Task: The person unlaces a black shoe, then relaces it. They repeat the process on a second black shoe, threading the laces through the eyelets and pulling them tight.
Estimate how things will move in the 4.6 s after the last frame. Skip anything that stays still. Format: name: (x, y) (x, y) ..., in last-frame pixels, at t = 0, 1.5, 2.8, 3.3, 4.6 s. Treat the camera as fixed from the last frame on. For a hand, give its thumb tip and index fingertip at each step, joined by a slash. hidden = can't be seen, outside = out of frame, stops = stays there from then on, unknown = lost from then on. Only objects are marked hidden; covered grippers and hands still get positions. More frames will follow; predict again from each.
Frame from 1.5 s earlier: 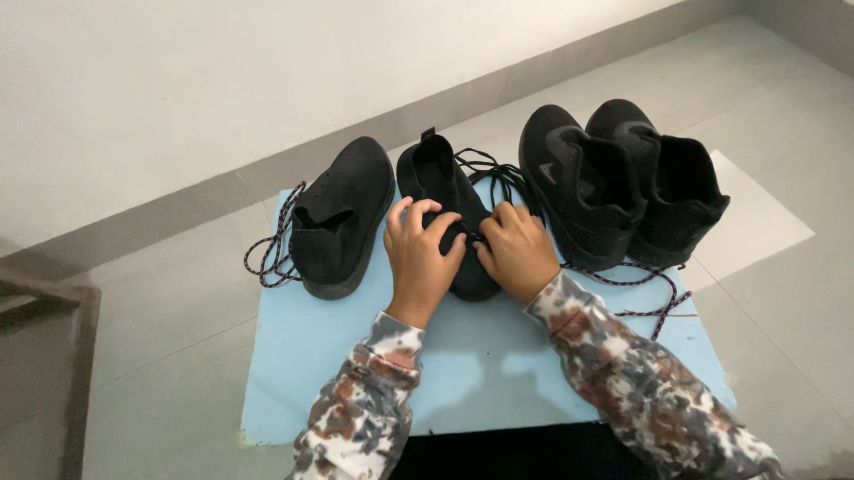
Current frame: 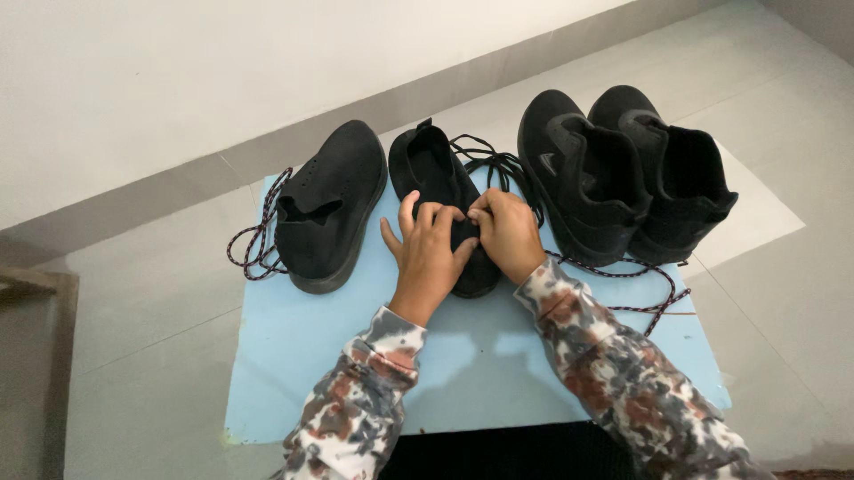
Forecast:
speckled dark shoelace: (634, 277) (601, 267) (603, 278) (489, 258) (353, 266)
left hand: (473, 247)/(461, 222) (471, 234)/(467, 216) (465, 230)/(462, 220) (513, 299)/(463, 184) (283, 197)/(316, 209)
right hand: (476, 211)/(479, 211) (551, 270)/(552, 250) (601, 288)/(597, 277) (479, 225)/(473, 200) (430, 273)/(421, 240)

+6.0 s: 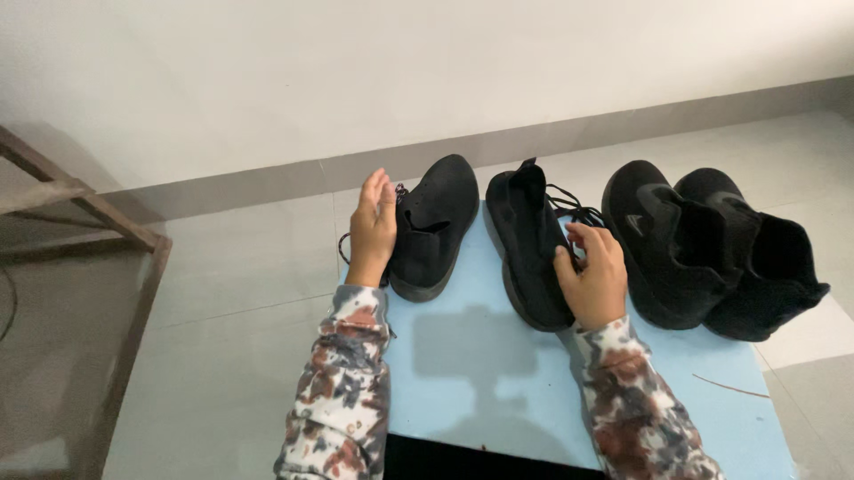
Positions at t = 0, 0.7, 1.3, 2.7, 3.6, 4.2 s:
black slip-on style shoe: (435, 227) (437, 231) (472, 230) (437, 204) (454, 198) (454, 198)
black slip-on style shoe: (531, 247) (538, 246) (622, 241) (516, 205) stops
speckled dark shoelace: (396, 200) (398, 213) (399, 226) stops
black shoelace: (576, 213) (576, 213) (576, 213) (576, 213) (576, 213) (558, 219)
left hand: (388, 185)/(381, 170) (426, 209)/(411, 200) (463, 222)/(460, 212) (415, 200)/(415, 185) (478, 230)/(467, 197) (508, 241)/(509, 223)
right hand: (561, 251)/(567, 228) (560, 211)/(555, 194) (689, 177)/(688, 177) (464, 178)/(461, 180) (617, 220)/(612, 211) (550, 241)/(555, 233)

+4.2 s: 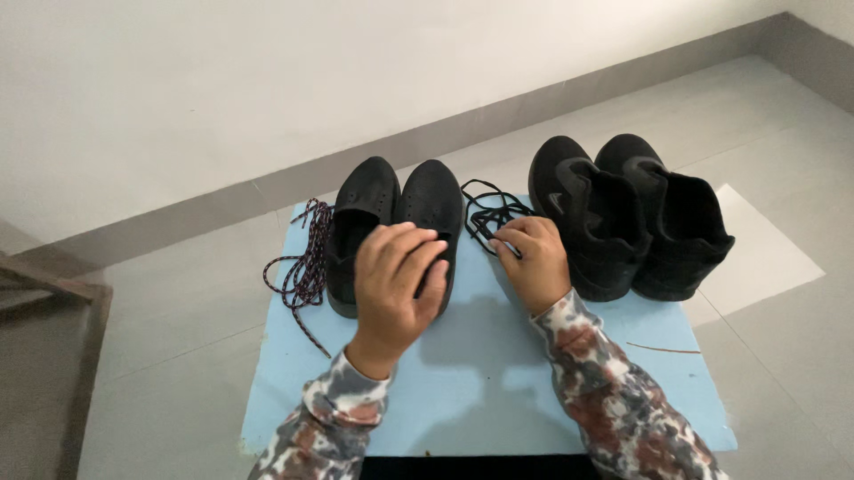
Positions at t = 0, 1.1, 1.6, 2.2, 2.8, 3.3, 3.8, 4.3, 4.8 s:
black shoelace: (496, 220) (683, 199) (723, 172) (718, 194) (527, 278) (537, 321) (641, 343) (581, 343) (615, 359)
black sneaker with grey logo: (587, 217) (587, 217) (587, 217) (587, 217) (587, 217) (586, 208) (561, 249) (503, 284) (499, 251)
left hand: (440, 257)/(438, 238) (481, 235)/(486, 220) (462, 217)/(470, 206) (315, 194)/(321, 177) (383, 204)/(394, 192) (378, 244)/(396, 248) (524, 255)/(523, 204) (515, 274)/(499, 269) (516, 205)/(498, 213)
right hand: (494, 243)/(497, 234) (747, 189)/(731, 188) (793, 189)/(775, 185) outside (710, 205)/(709, 213) (609, 214)/(619, 199) (642, 236)/(642, 226) (573, 209)/(562, 212) (649, 218)/(652, 208)

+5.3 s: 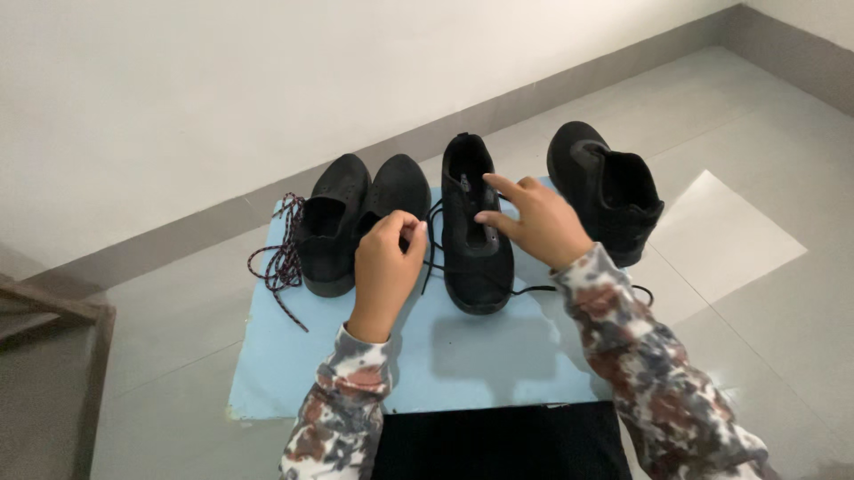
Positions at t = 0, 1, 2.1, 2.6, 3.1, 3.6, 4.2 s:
black shoelace: (527, 289) (507, 288) (494, 333) (500, 212) (496, 347) stops
black sneaker with grey logo: (476, 224) (516, 206) (482, 218) (482, 218) (477, 213) (480, 211) (486, 213)
left hand: (423, 223)/(417, 229) (453, 244)/(450, 242) (463, 195)/(473, 187) (454, 242)/(459, 230) (465, 236)/(465, 221) (475, 234)/(475, 227) (472, 244)/(472, 235)
right hand: (479, 219)/(490, 175) (504, 196)/(516, 195) (506, 210)/(506, 200) (530, 209)/(523, 201) (479, 239)/(480, 230) (479, 244)/(484, 237) (508, 232)/(502, 215)

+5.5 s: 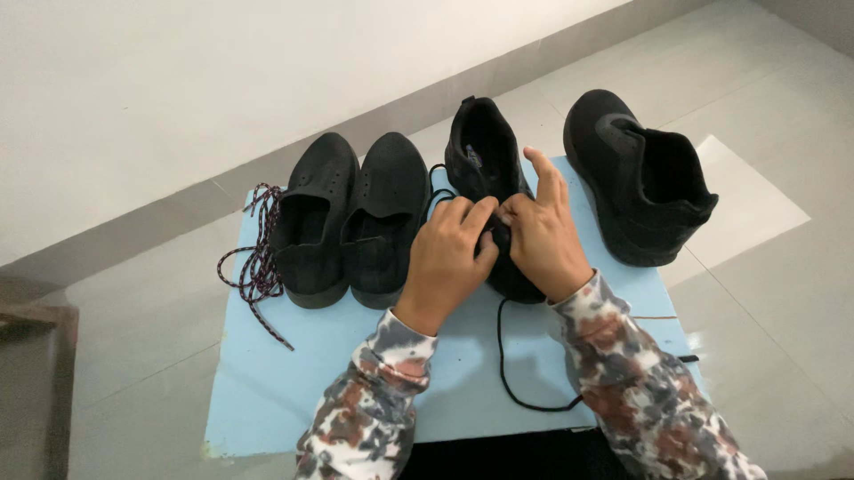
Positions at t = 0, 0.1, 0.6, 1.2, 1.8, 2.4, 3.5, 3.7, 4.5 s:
black shoelace: (503, 357) (503, 358) (509, 357) (514, 351) (541, 323) (529, 189) (471, 173) (476, 174) (568, 249)
left hand: (487, 236)/(493, 200) (487, 237)/(492, 200) (491, 241)/(490, 215) (497, 243)/(497, 212) (492, 243)/(491, 217) (495, 247)/(490, 225) (491, 238)/(492, 217) (487, 236)/(497, 216) (519, 272)/(505, 260)
right hand: (509, 218)/(507, 214) (509, 216)/(506, 211) (552, 181)/(548, 179) (529, 220)/(516, 214) (530, 217)/(512, 192) (573, 133)/(569, 123) (510, 279)/(526, 262) (504, 284)/(519, 272) (647, 243)/(649, 233)

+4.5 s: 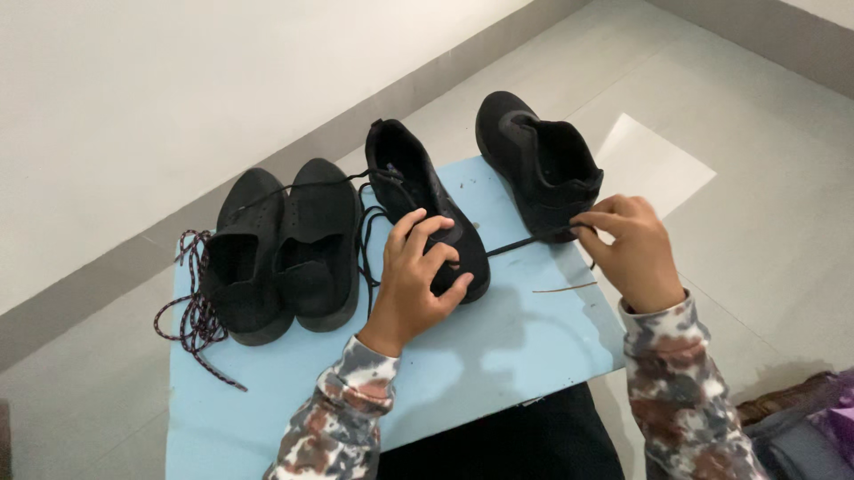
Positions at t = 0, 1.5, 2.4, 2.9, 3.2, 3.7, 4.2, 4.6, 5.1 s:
black shoelace: (511, 247) (421, 211) (419, 232) (470, 234) (461, 235) (449, 237) (435, 240) stops
left hand: (465, 277)/(450, 267) (406, 230)/(404, 214) (419, 240)/(391, 214) (417, 241)/(406, 219) (429, 247)/(426, 229) (429, 244)/(430, 233) (427, 246)/(426, 231) (429, 245)/(429, 228) (432, 241)/(427, 242)
right hand: (579, 230)/(579, 220) (453, 212)/(433, 207) (436, 229)/(423, 228) (464, 221)/(461, 215) (459, 240)/(459, 233) (451, 242)/(453, 236) (440, 242)/(440, 232) (447, 235)/(446, 226) (434, 215)/(439, 186)

